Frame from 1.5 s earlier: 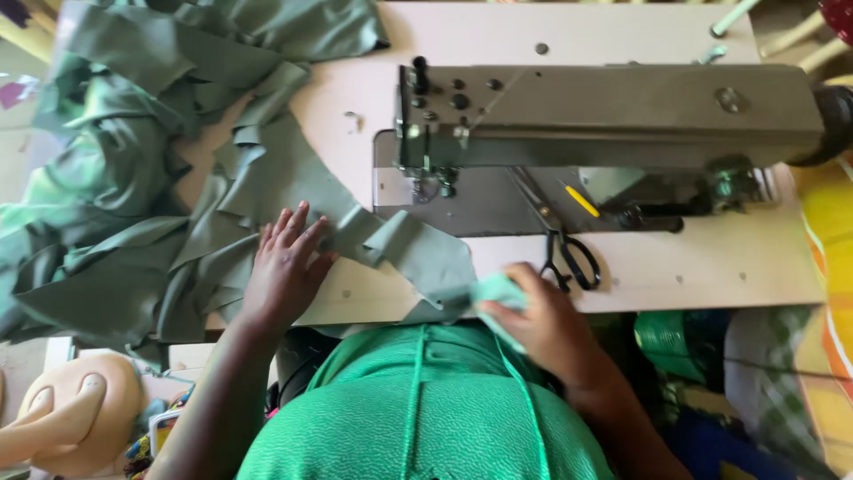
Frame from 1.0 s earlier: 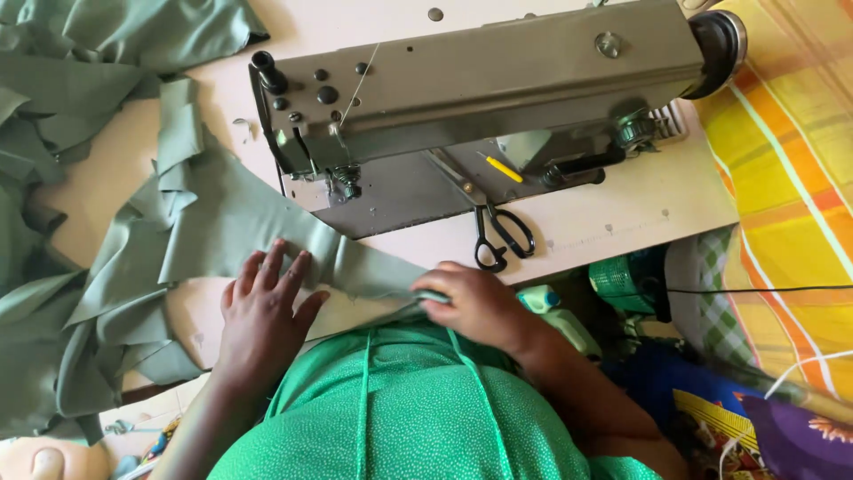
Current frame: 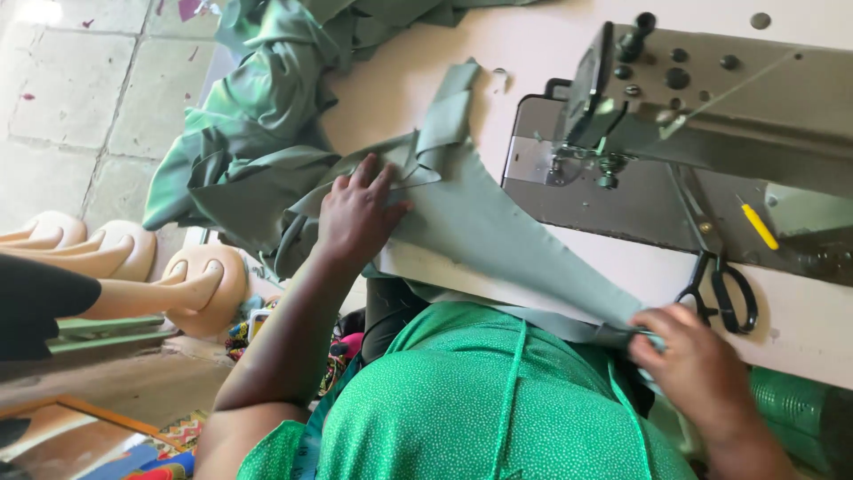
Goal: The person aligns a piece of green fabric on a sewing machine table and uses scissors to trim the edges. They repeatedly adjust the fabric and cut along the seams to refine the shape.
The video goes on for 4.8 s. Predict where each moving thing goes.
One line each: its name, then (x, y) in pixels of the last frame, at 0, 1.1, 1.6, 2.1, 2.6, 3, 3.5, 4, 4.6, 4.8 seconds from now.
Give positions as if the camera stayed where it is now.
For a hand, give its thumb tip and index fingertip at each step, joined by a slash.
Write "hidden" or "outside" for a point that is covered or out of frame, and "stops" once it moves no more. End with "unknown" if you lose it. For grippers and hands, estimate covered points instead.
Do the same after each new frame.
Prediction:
large curved green fabric piece: (473, 220) (465, 200) (488, 207) (487, 156) (516, 160) (500, 169) (493, 173) (484, 170) (479, 168) (476, 170)
narrow green fabric strip: (649, 349) (655, 379) (672, 392) (668, 415) (671, 398) (690, 405) (685, 404) (706, 407) (719, 423) (721, 425)
small green fabric scraps: (440, 127) (395, 103) (401, 89) hidden hidden hidden hidden hidden hidden hidden
left hand: (408, 207)/(391, 167) (373, 97)/(383, 69) (461, 130)/(458, 124) (415, 67)/(407, 72) (413, 64)/(405, 67) (418, 68)/(420, 60) (404, 53)/(399, 53) (421, 94)/(437, 71) (415, 75)/(424, 45) (401, 80)/(404, 63)
right hand: (640, 343)/(632, 327) (631, 348)/(627, 311) (650, 357)/(650, 318) (635, 358)/(647, 382) (691, 372)/(680, 333) (701, 343)/(699, 352) (691, 352)/(699, 342) (705, 358)/(709, 347) (721, 367)/(723, 362) (724, 370)/(730, 363)

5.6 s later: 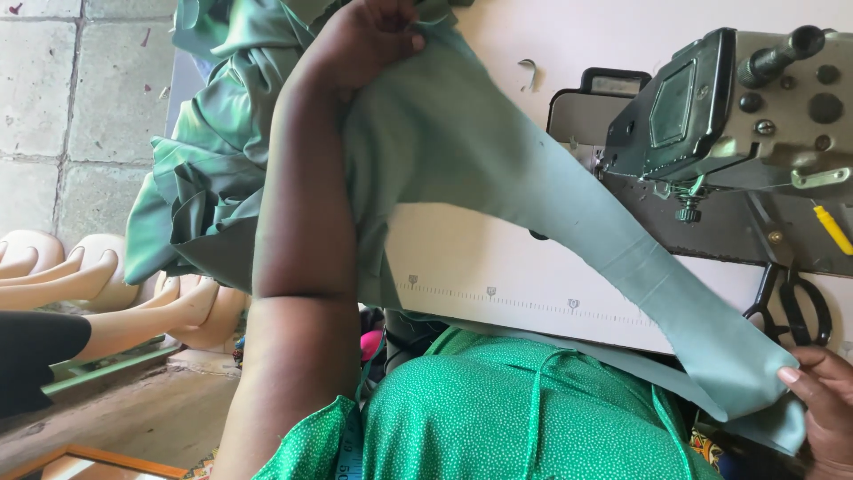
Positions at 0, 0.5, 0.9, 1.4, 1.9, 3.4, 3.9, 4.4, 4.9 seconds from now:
large curved green fabric piece: (500, 167) (496, 176) (497, 175) (497, 181) (514, 189) (512, 170) (491, 163) (495, 185) (458, 188)
narrow green fabric strip: (776, 427) (777, 425) (762, 411) (758, 414) (774, 439) (556, 268) stops
black-handled scissors: (778, 248) (778, 248) (778, 248) (778, 248) (778, 248) (768, 263) (759, 288) (630, 232) (565, 173)
left hand: (422, 42)/(417, 34) (410, 71)/(412, 46) (419, 52)/(419, 4) (419, 55)/(411, 1) (445, 116)/(444, 75) (489, 212)/(504, 154) (447, 69)/(432, 61) (465, 116)/(466, 100) (448, 93)/(454, 81)
right hand: (785, 370)/(778, 363) (785, 365)/(779, 357) (783, 365)/(777, 364) (781, 367)/(777, 371) (785, 415)/(782, 404) (769, 337)/(793, 308) (802, 373)/(791, 343) (625, 300)/(675, 243) (551, 244)/(593, 195)

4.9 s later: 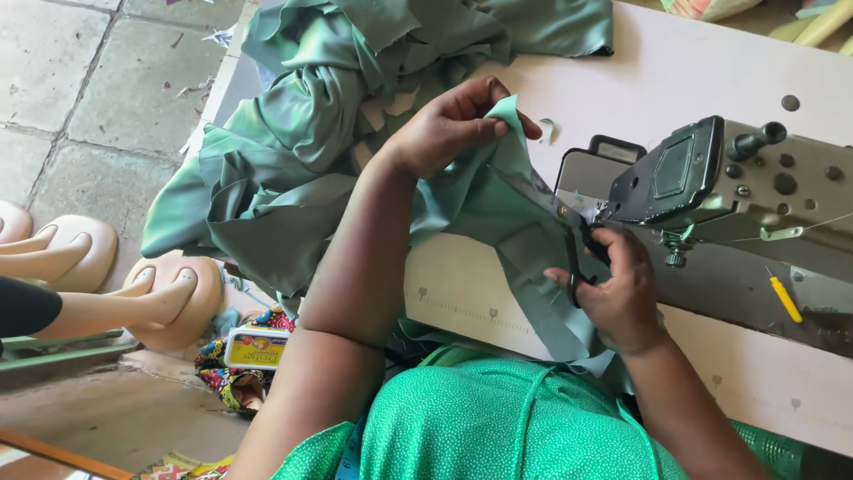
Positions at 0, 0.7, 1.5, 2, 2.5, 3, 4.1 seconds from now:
large curved green fabric piece: (493, 207) (517, 213) stops
left hand: (503, 127)/(507, 120) (530, 139)/(530, 133) (529, 130)/(527, 131) (530, 127)/(527, 125) (530, 130)/(528, 127) (542, 147)/(540, 146) (533, 136)/(529, 135)
right hand: (554, 275)/(594, 237) (559, 265)/(596, 240) (567, 264)/(594, 248) stops

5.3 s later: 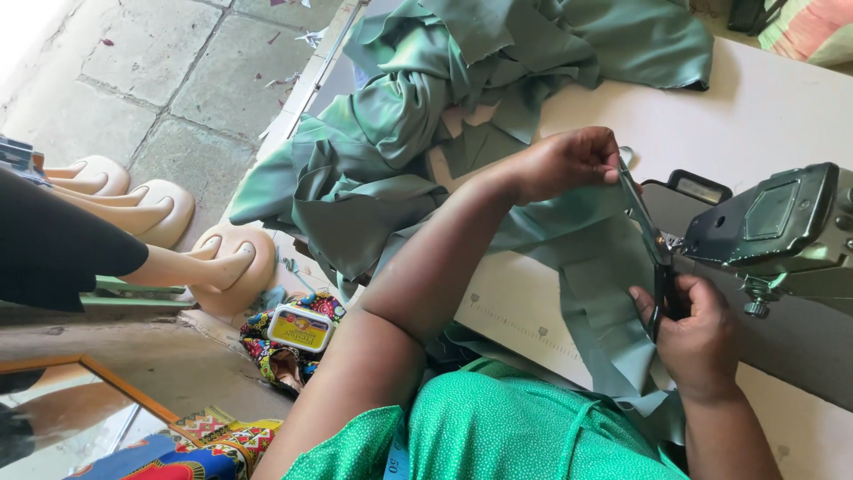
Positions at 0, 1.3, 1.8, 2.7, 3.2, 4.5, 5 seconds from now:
large curved green fabric piece: (573, 224) (583, 243) (568, 244) (564, 248) (555, 250) (560, 259) (537, 265)
narrow green fabric strip: (602, 320) (602, 320) (602, 320) (602, 320) (586, 319) (605, 349) (654, 377)
black-handled scissors: (658, 248) (651, 253) (657, 290) (810, 370) (814, 384) stops
left hand: (619, 177)/(614, 172) (611, 199)/(627, 193) (598, 181)/(599, 176) (559, 190)/(598, 169) (578, 181)/(561, 173) (506, 161)/(520, 152) (656, 420)/(685, 363)
right hand: (637, 297)/(666, 287) (634, 300)/(660, 289) (640, 344)/(670, 326) (793, 440)/(852, 416) (585, 395)/(594, 330) (668, 385)/(653, 364) (703, 392)/(697, 374)

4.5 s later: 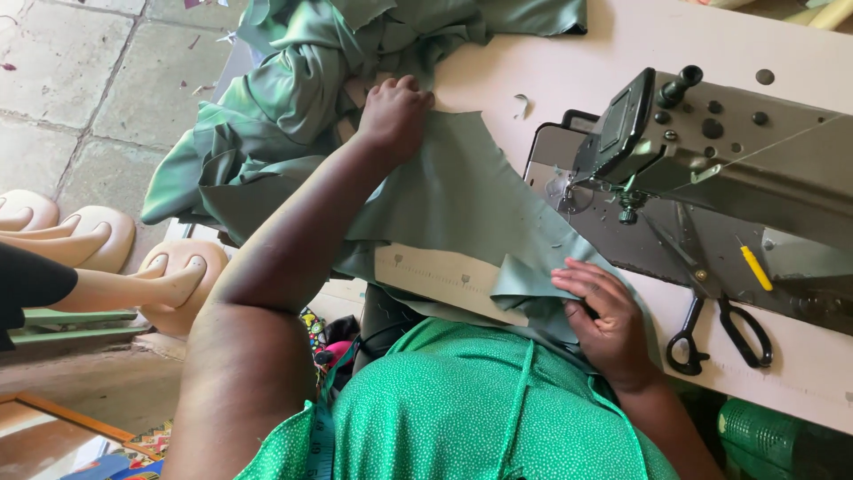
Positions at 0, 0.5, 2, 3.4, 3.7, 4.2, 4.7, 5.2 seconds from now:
large curved green fabric piece: (473, 207) (457, 222) stops
narrow green fabric strip: (530, 287) (574, 304) (542, 239) (548, 229) (541, 232) stops
left hand: (411, 121)/(424, 111) (563, 333)/(583, 278) (449, 106)/(457, 109) (467, 118)/(458, 113) (442, 123)/(455, 105) (437, 115)/(452, 109) (431, 115)/(448, 109) (451, 125)/(451, 114)
right hand: (568, 299)/(552, 282) (595, 297)/(587, 282) (629, 303)/(632, 290) (620, 326)/(598, 329) (618, 325)/(596, 329) (616, 320)/(594, 325) (616, 318)/(595, 319) (619, 311)/(599, 315)

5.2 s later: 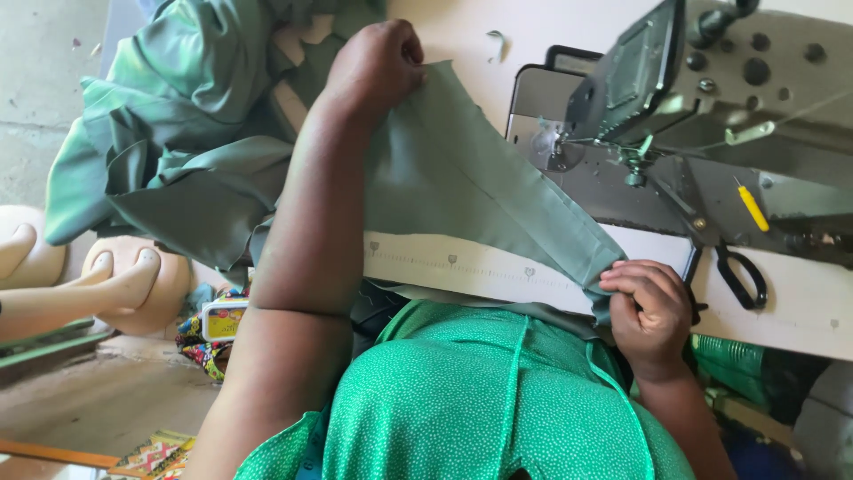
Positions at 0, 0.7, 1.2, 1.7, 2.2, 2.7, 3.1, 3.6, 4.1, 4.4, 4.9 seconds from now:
left hand: (415, 79)/(414, 64) (403, 79)/(409, 75) (404, 71)/(411, 70) (404, 60)/(415, 59) (423, 81)/(414, 70) (423, 62)/(417, 63) (417, 82)/(420, 76) (417, 89)/(421, 73) (403, 57)/(426, 58) (381, 89)/(443, 92) (403, 77)/(429, 74)
right hand: (624, 280)/(603, 287) (636, 281)/(613, 284) (636, 282)/(613, 287) (638, 283)/(615, 288) (636, 285)/(611, 287) (634, 285)/(611, 287) (610, 277)/(609, 266) (619, 275)/(612, 267) (620, 276)/(611, 268) (620, 274)/(612, 266) (638, 277)/(638, 265)

